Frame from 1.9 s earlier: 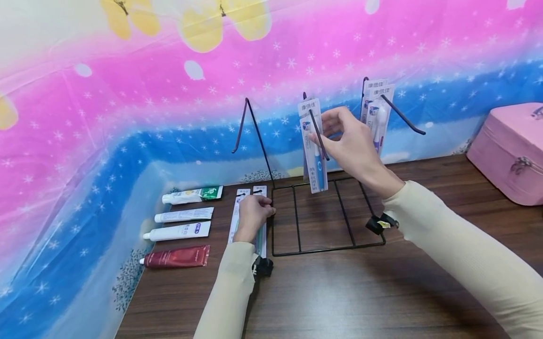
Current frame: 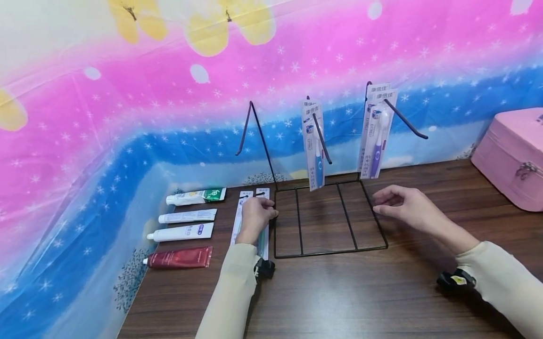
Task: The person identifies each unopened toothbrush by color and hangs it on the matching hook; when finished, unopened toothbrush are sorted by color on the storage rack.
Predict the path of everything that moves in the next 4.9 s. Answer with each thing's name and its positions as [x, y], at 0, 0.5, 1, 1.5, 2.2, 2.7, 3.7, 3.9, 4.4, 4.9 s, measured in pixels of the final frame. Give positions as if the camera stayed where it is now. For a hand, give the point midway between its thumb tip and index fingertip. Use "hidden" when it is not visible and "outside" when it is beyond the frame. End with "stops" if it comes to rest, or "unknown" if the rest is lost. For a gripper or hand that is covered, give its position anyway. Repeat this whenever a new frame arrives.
left hand: [271, 206] [271, 207] [271, 206] [268, 200] [256, 201] [259, 199] [259, 206] [259, 205] [258, 205] [262, 201]
right hand: [364, 201] [366, 210] [364, 219] stops

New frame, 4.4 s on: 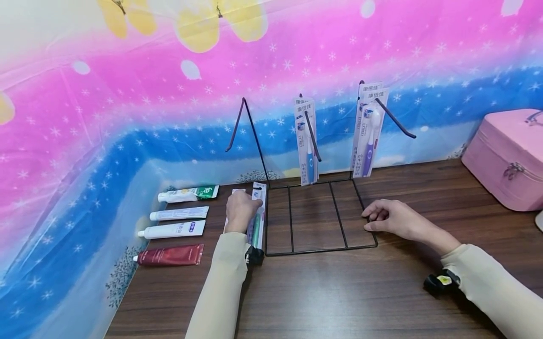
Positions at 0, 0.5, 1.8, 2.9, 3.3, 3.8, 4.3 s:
green toothbrush pack: [257, 220] [257, 218] [268, 173] [252, 168] [250, 163] [251, 153] [249, 148]
left hand: [251, 203] [255, 200] [264, 162] [245, 165] [241, 161] [243, 150] [242, 156]

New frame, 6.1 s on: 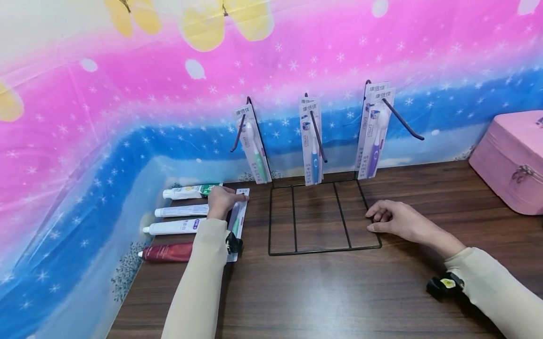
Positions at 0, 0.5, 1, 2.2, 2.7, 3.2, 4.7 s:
green toothbrush pack: [238, 223] [237, 225] [237, 222] [258, 193] [259, 180] [257, 174] [253, 155]
left hand: [238, 196] [238, 201] [237, 191] [251, 160] [248, 149] [243, 145] [241, 135]

